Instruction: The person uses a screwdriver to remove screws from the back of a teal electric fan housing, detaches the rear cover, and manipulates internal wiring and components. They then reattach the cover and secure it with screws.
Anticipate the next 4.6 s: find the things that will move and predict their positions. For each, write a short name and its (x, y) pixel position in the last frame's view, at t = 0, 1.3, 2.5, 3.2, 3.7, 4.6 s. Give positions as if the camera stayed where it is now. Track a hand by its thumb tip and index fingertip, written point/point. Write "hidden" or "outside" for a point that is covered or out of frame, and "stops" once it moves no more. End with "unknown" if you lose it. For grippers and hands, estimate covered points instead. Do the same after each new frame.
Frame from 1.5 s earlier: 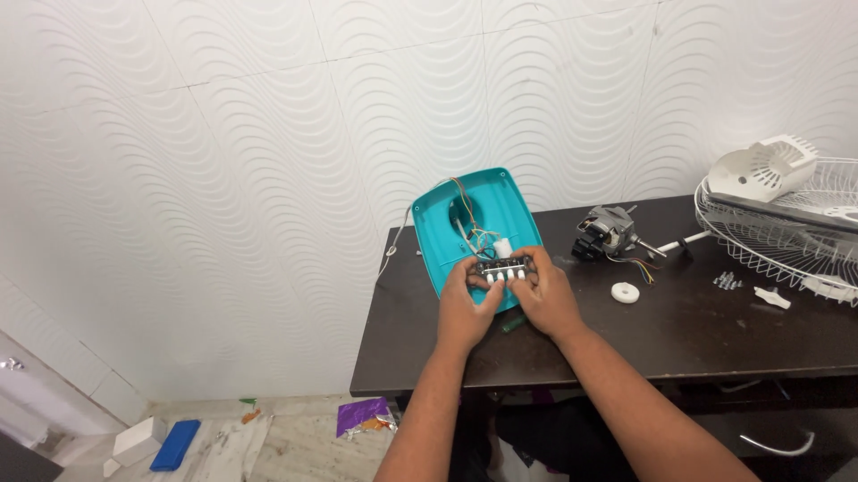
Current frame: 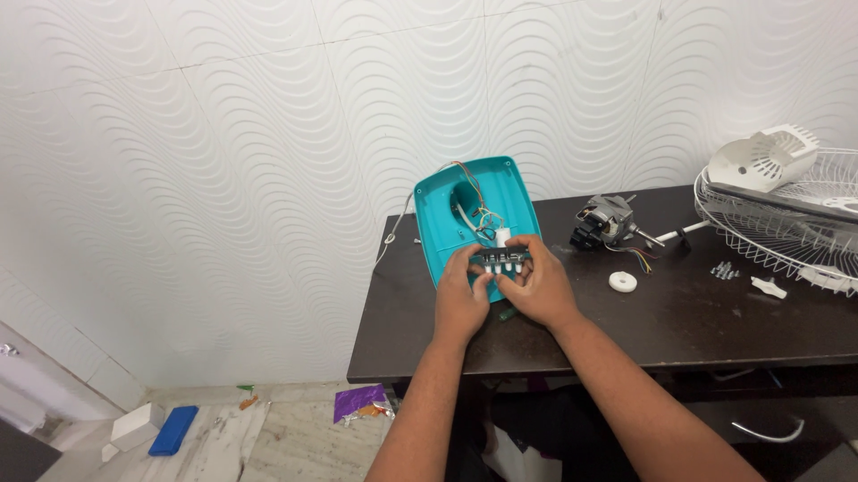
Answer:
left hand: (487, 278)/(478, 247) (479, 274)/(469, 241) (475, 259)/(471, 247) (484, 268)/(476, 232) (479, 269)/(476, 240) (474, 266)/(467, 231)

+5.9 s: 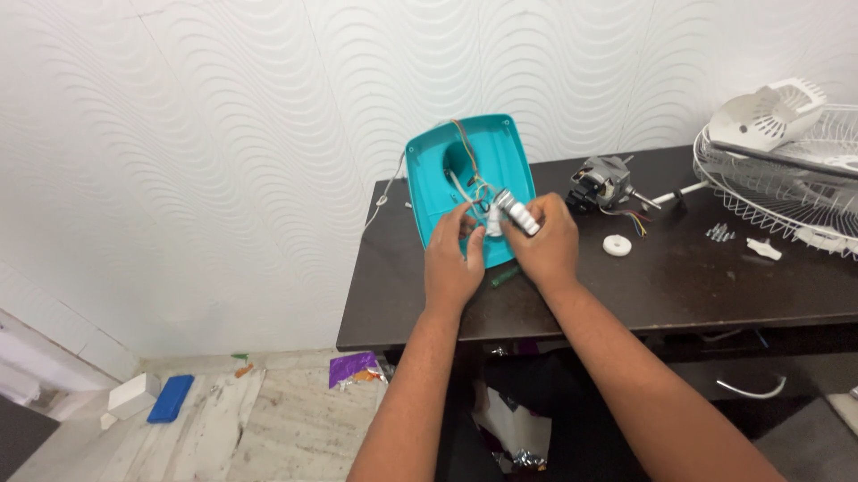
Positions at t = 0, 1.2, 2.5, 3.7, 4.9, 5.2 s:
teal fan base with stand: (471, 187) (419, 189) (457, 187) (444, 192) (436, 184) (430, 177)
black switch block with white buttons: (516, 213) (442, 225) (416, 214) (368, 231) hidden hidden
left hand: (479, 229)/(468, 205) (431, 219)/(409, 210) (465, 229)/(422, 215) (430, 208)/(408, 225) (380, 216)/(363, 218) (359, 219)/(352, 225)
right hand: (503, 219)/(535, 216) (494, 225)/(499, 194) (487, 243)/(493, 242) (545, 233)/(567, 193) (546, 197)/(576, 179) (536, 201)/(576, 179)

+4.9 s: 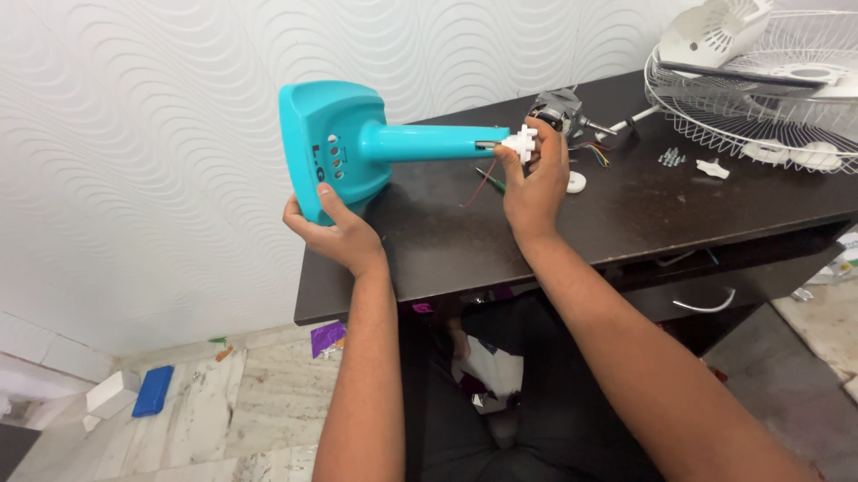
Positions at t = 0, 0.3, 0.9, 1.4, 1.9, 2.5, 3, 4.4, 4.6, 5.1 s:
teal fan base with stand: (375, 145) (367, 137) (376, 143) (400, 152) (382, 167) (393, 197) (382, 187) (359, 130) (353, 136) (364, 133)
green screwdriver: (492, 179) (492, 179) hidden hidden hidden hidden hidden (493, 186) (499, 197) (489, 217)
left hand: (320, 187)/(304, 191) (298, 193)/(295, 200) (305, 201)/(308, 202) (352, 188)/(336, 180) (320, 173)/(345, 167) (325, 223)/(336, 212) (443, 192)/(437, 189) (434, 154)/(385, 146) (426, 154)/(380, 147) (431, 171)/(389, 148)
right hand: (494, 145)/(525, 123) (482, 151)/(522, 122) (482, 156)/(507, 144) (536, 138)/(543, 155) (527, 147)/(521, 171) (564, 166)/(559, 168) (563, 214)/(575, 199) (501, 215)/(484, 190) (505, 218)/(500, 199) (496, 218)/(499, 204)

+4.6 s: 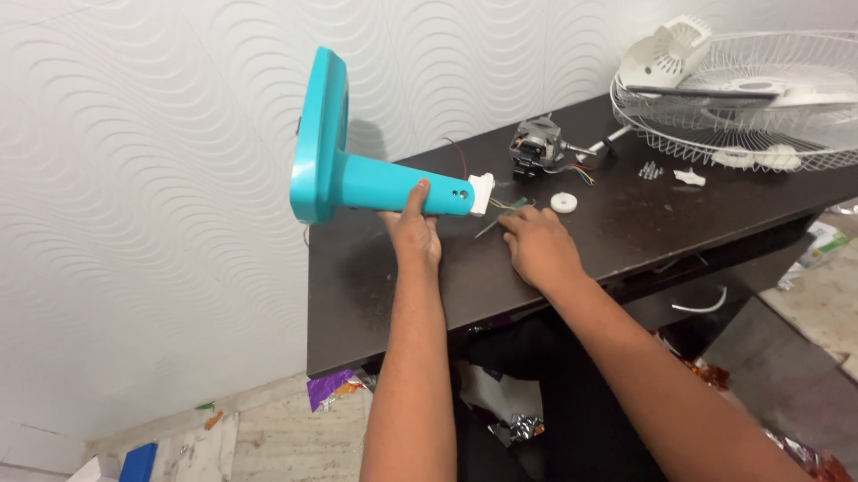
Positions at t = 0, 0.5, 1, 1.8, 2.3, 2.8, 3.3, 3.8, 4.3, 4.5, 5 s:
teal fan base with stand: (351, 174) (360, 171) (354, 177) (355, 175) (368, 181) (346, 182) (347, 182) (351, 186) (350, 180) (351, 175) (369, 156)
black switch block with white buttons: hidden hidden hidden hidden (312, 178) (292, 171) (294, 170) (297, 173) (294, 164) (295, 159) (311, 152)
green screwdriver: (501, 218) (494, 238) (512, 240) (485, 170) (490, 170) (496, 218) (491, 218) (489, 225) (481, 233) (475, 232) (468, 236)
left hand: (425, 184)/(377, 182) (431, 200)/(385, 182) (420, 209)/(398, 186) (423, 207)/(404, 181) (456, 217)/(440, 185) (434, 209)/(425, 183) (434, 213)/(426, 185) (438, 218)/(429, 184) (434, 215)/(432, 188) (435, 215)/(433, 189) (439, 218)/(440, 195)
right hand: (507, 237)/(500, 219) (499, 238)/(500, 225) (525, 250)/(521, 229) (486, 204)/(485, 185) (499, 198)/(492, 180) (490, 216)/(492, 216) (487, 222)/(489, 210) (481, 228)/(480, 215) (475, 233)/(474, 227) (472, 237)/(469, 233) (476, 233)/(460, 247)

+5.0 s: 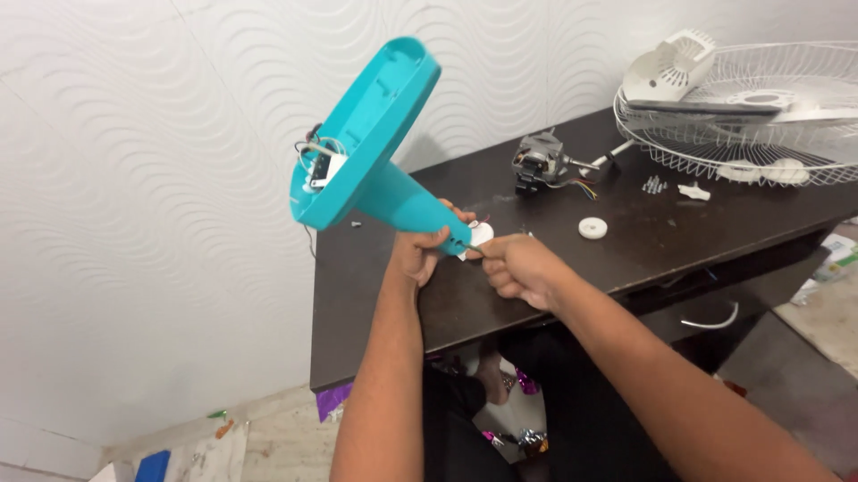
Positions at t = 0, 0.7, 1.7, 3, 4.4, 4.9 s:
teal fan base with stand: (378, 171) (362, 162) (365, 158) (371, 157) (361, 175) (355, 178)
black switch block with white buttons: (320, 169) (302, 149) (307, 147) (311, 152) (304, 185) (298, 180)
left hand: (448, 233)/(448, 210) (436, 211)/(437, 203) (442, 212)/(438, 203) (441, 214)/(437, 201) (449, 223)/(443, 214) (446, 221)/(442, 214)
right hand: (485, 248)/(469, 261) (463, 248)/(472, 256) (478, 224)/(469, 241) (460, 247)/(463, 242) (475, 245)/(470, 236) (473, 242)/(478, 236)

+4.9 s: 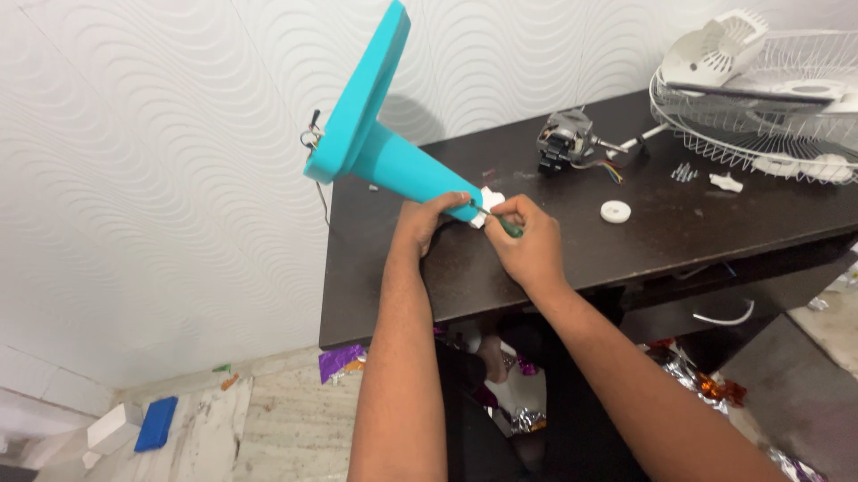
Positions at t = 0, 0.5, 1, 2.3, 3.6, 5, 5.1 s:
black switch block with white buttons: (314, 141) (313, 139) (316, 136) (324, 157) stops
right hand: (489, 218)/(495, 213) (494, 211)/(493, 211) (497, 210)/(502, 204) (511, 198)/(509, 202) (502, 212)/(503, 210) (512, 202)/(503, 212) (507, 208)/(504, 213)

